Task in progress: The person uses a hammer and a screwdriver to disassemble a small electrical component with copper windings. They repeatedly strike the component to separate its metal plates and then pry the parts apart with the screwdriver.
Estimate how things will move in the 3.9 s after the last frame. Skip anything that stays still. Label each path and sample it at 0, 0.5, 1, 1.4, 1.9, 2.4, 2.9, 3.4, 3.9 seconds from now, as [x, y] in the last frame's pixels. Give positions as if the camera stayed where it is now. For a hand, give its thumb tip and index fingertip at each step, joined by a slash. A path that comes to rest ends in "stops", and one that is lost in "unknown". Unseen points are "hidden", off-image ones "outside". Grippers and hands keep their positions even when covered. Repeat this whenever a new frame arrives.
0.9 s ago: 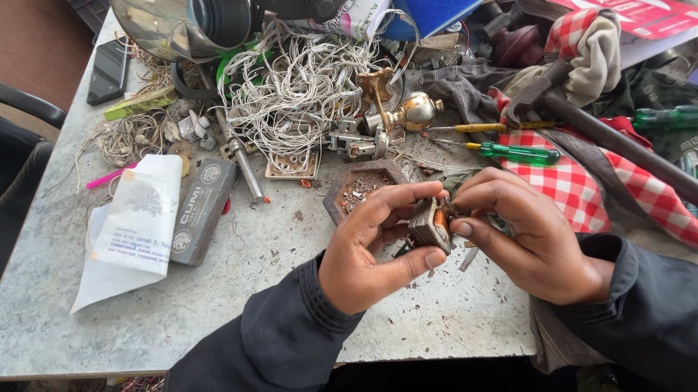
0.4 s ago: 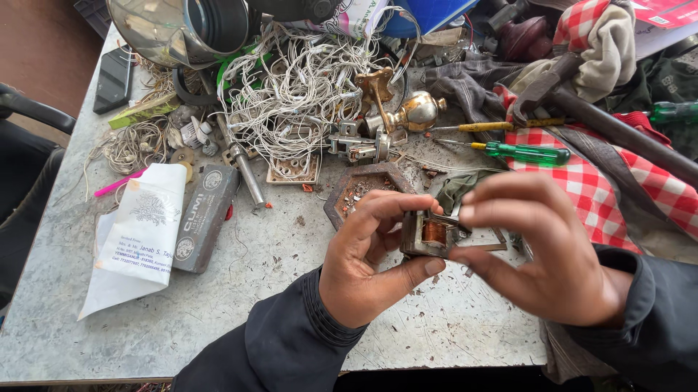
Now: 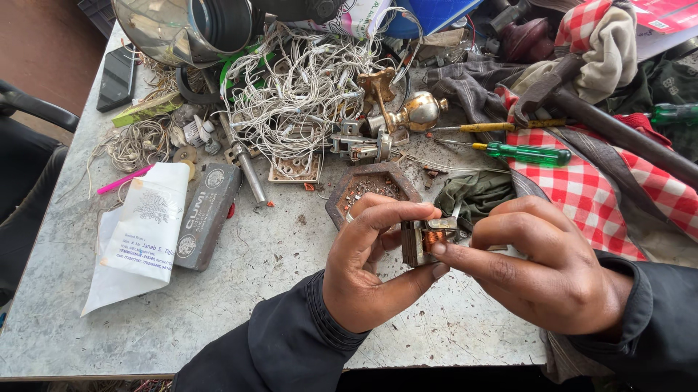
small metal transformer with copper windings: [428, 241] [424, 233] [425, 231] [424, 227] [431, 232] [429, 231] [437, 221] [448, 206] [441, 194]
left hand: [442, 272]/[426, 209] [438, 267]/[418, 203] [434, 264]/[425, 204] [429, 256]/[419, 189] [435, 263]/[430, 203] [439, 260]/[433, 202] [430, 244]/[440, 188] [450, 232]/[453, 175] [452, 225]/[439, 168]
right hand: [466, 266]/[445, 249] [455, 267]/[446, 245] [456, 255]/[456, 234] [453, 254]/[450, 219] [456, 252]/[453, 241] [448, 241]/[452, 214] [456, 233]/[453, 212] [470, 215]/[478, 196] [465, 200]/[466, 192]

